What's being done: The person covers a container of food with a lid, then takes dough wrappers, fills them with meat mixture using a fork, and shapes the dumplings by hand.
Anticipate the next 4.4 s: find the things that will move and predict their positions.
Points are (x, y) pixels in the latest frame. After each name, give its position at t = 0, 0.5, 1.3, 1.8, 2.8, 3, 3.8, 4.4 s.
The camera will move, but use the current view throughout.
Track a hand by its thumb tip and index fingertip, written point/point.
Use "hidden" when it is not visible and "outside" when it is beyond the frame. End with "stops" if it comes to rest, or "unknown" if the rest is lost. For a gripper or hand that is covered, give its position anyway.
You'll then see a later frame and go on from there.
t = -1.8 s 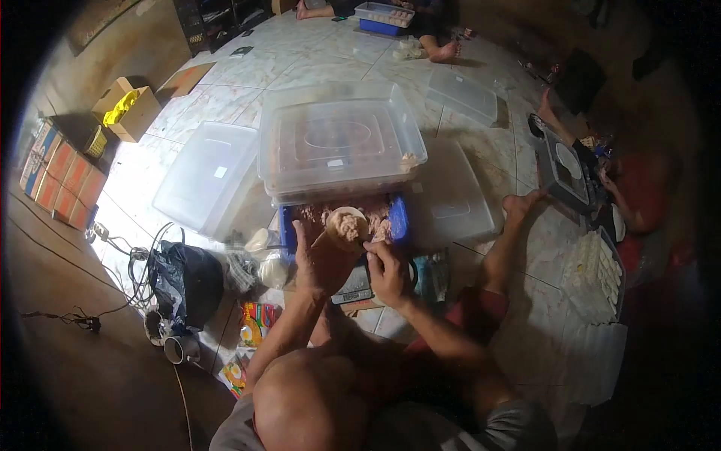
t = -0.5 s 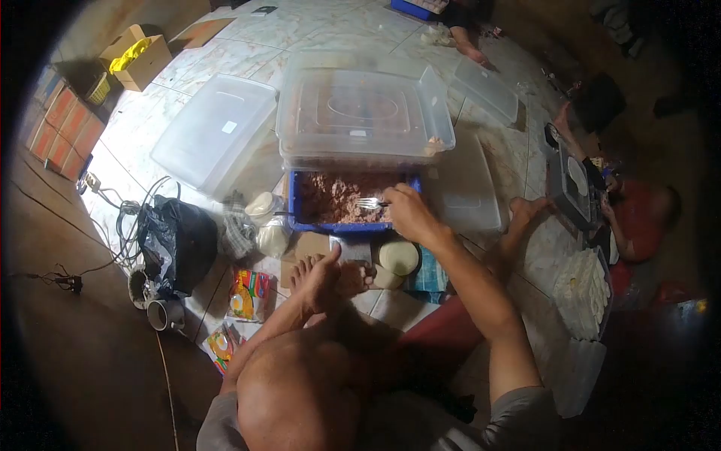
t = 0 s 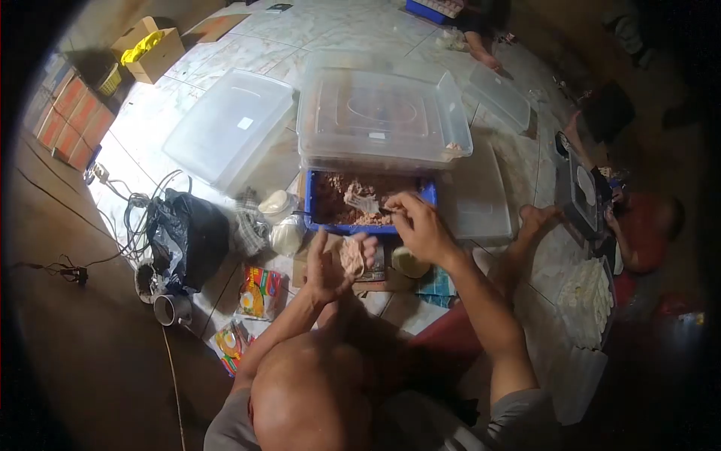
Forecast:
metal fork: (372, 206) (383, 257) (411, 248) (416, 241) (424, 229) (388, 260) (376, 257) (401, 257)
dough wrapper dumpling with meat filling: (351, 257) (356, 239) (350, 251) (352, 273) (367, 267) (367, 253) (357, 253) (380, 259)
left hand: (320, 227)/(362, 233) (322, 206)/(368, 209) (333, 222)/(367, 226) (334, 239)/(362, 251) (364, 244)/(395, 241) (354, 223)/(396, 221) (326, 214)/(382, 218) (368, 227)/(382, 230)
right hand: (396, 215)/(392, 209) (406, 263)/(400, 260) (433, 261)/(429, 253) (410, 210)/(406, 211) (440, 236)/(438, 230) (411, 274)/(406, 268) (397, 272)/(391, 265) (400, 264)/(404, 257)

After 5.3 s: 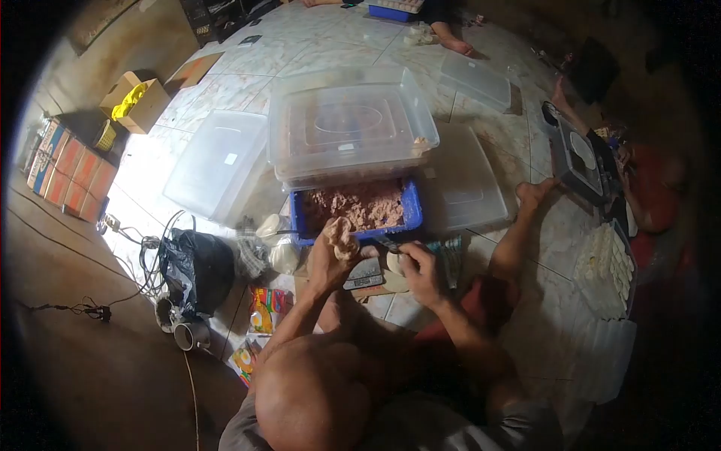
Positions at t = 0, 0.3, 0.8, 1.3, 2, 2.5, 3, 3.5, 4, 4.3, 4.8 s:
metal fork: (389, 244) (378, 264) (376, 275) (379, 261) (378, 255) (375, 255) (376, 258) (384, 254) (407, 236) (444, 231) (468, 242)
dough wrapper dumpling with meat filling: (344, 242) (350, 240) (351, 248) (350, 235) (355, 250) (360, 252) (359, 252) (356, 250) (366, 233) (389, 192) (419, 138)
left hand: (373, 249)/(351, 239) (381, 260)/(362, 241) (376, 261)/(362, 241) (380, 251)/(359, 233) (366, 255)/(361, 247) (370, 261)/(363, 240) (369, 256)/(362, 243) (370, 260)/(362, 237) (378, 250)/(377, 222) (407, 118)/(390, 113) (447, 113)/(421, 136)
right hand: (402, 257)/(397, 248) (382, 268)/(373, 263) (379, 273)/(371, 269) (390, 270)/(384, 266) (400, 261)/(395, 255) (396, 261)/(392, 257) (396, 265)/(396, 262) (395, 268)/(393, 265) (426, 249)/(424, 240) (459, 249)/(457, 244) (481, 258)/(478, 255)

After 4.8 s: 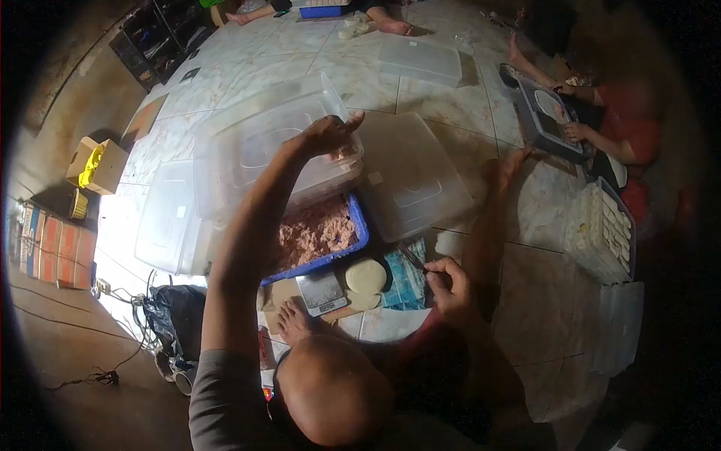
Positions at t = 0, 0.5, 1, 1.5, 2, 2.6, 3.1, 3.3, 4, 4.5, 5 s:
metal fork: (413, 259) (411, 248) (368, 223) (360, 227) (364, 229) (353, 248) (371, 274) (363, 271) (379, 261) (388, 253) (313, 240)
dough wrapper dumpling with meat filling: (364, 300) (364, 300) hidden hidden hidden hidden hidden hidden hidden hidden (341, 307)
stack of round dough wrappers: (365, 276) (365, 276) (365, 276) (365, 276) (365, 276) (365, 276) (365, 276) (365, 276) (363, 281) (384, 276) (352, 281)
left hand: (364, 116)/(345, 148) (370, 122)/(326, 113) (365, 313)/(366, 262) (351, 330)/(357, 292) (348, 317)/(356, 301) (351, 313)/(363, 290) (343, 309)/(344, 294) (349, 314)/(353, 297) (351, 290)/(349, 280) (367, 306)/(345, 262) (335, 305)/(342, 300)
right hand: (431, 274)/(429, 271) (415, 255)/(414, 247) (370, 245)/(371, 239) (363, 247)/(366, 241) (371, 250)/(374, 242) (366, 259)/(368, 251) (371, 285)/(383, 277) (367, 280)/(375, 271) (373, 278)/(384, 282) (386, 272)/(383, 269) (328, 235)/(324, 230)

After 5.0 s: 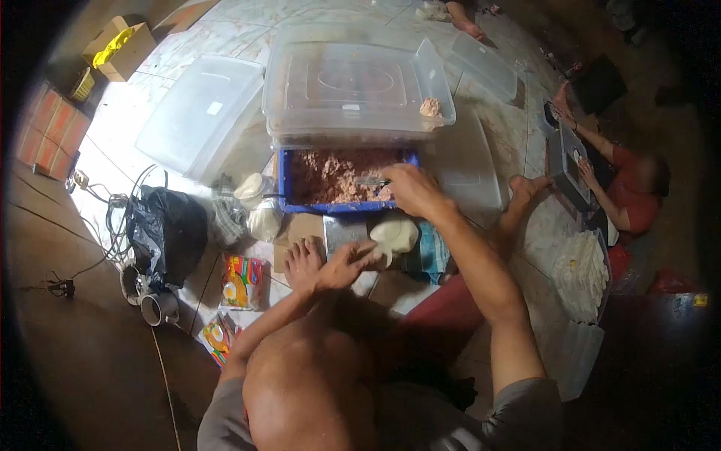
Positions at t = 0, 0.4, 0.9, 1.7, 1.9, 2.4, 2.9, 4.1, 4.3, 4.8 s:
metal fork: (375, 182) (361, 182) (370, 189) (361, 237) (371, 203) (367, 194) (345, 193) (390, 180) (378, 206) (357, 243)
dough wrapper dumpling with meat filling: (377, 258) (356, 264) (356, 261) (332, 223) (311, 237) (327, 251) (339, 251) (335, 235) (346, 210) (331, 235)
left hand: (379, 254)/(381, 251) (359, 260)/(341, 242) (351, 248)/(332, 238) (296, 203)/(336, 198) (284, 217)/(317, 214) (307, 226)/(332, 233) (326, 227)/(352, 242) (308, 204)/(350, 212) (308, 181)/(359, 184) (298, 209)/(335, 211)
right hand: (395, 182)/(388, 176) (369, 182)/(368, 181) (382, 193)/(377, 187) (387, 238)/(381, 233) (393, 209)/(390, 203) (378, 193)/(373, 192) (357, 191)/(353, 188) (410, 183)/(404, 177) (396, 213)/(392, 204) (388, 244)/(384, 242)

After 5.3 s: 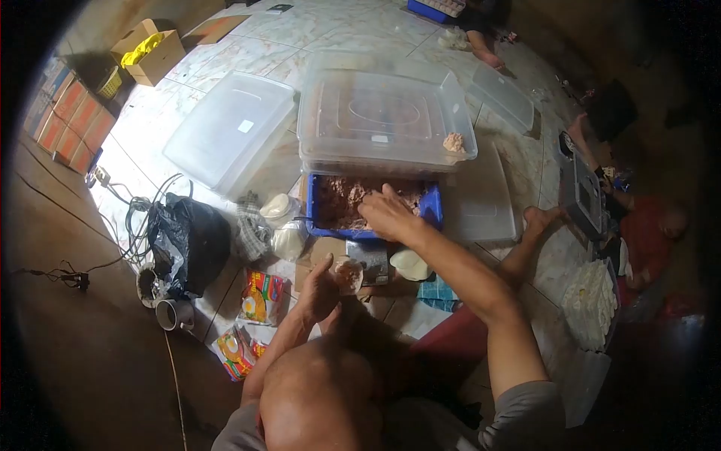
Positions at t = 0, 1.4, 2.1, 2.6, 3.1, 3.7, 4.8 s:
metal fork: hidden (372, 276) (410, 262) (404, 276) (403, 283) (405, 262) (419, 256)
dough wrapper dumpling with meat filling: (346, 275) (340, 249) (364, 237) (357, 238) (365, 251) (369, 227) (390, 240)
left hand: (327, 252)/(355, 261) (322, 230)/(346, 230) (404, 249)/(396, 235) (391, 250)/(383, 233) (399, 264)/(391, 242) (413, 256)/(394, 229) (419, 261)/(408, 240)
right hand: (377, 210)/(372, 210) (395, 286)/(394, 280) (417, 274)/(408, 264) (412, 283)/(404, 276) (405, 288)/(397, 282) (411, 276)/(408, 274) (443, 273)/(441, 268)

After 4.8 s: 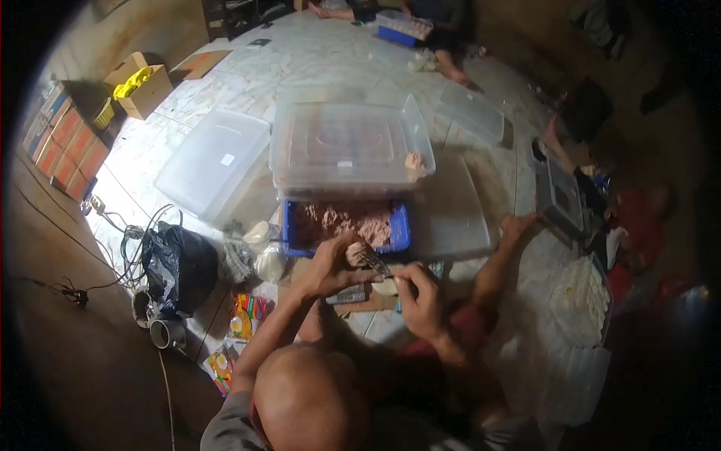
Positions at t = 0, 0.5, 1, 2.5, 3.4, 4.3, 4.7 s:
metal fork: (377, 264) (376, 259) (366, 268) (455, 251) (360, 228) (375, 216) (381, 236)
dough wrapper dumpling with meat filling: (357, 255) (350, 252) (355, 259) (412, 160) (403, 165) stops
single round dough wrapper: hidden hidden hidden hidden (385, 276) (391, 276) (354, 257)
left hand: (378, 269)/(368, 251) (364, 270)/(359, 244) (368, 272)/(363, 245) (438, 166)/(416, 151) (388, 297)/(400, 282) (401, 273)/(399, 275) (331, 223)/(352, 236)
right hand: (401, 278)/(399, 273) (398, 275)/(396, 269) (384, 277)/(382, 272) (461, 276)/(459, 274) (367, 227)/(363, 227) (385, 222)/(383, 220) (392, 247)/(392, 242)

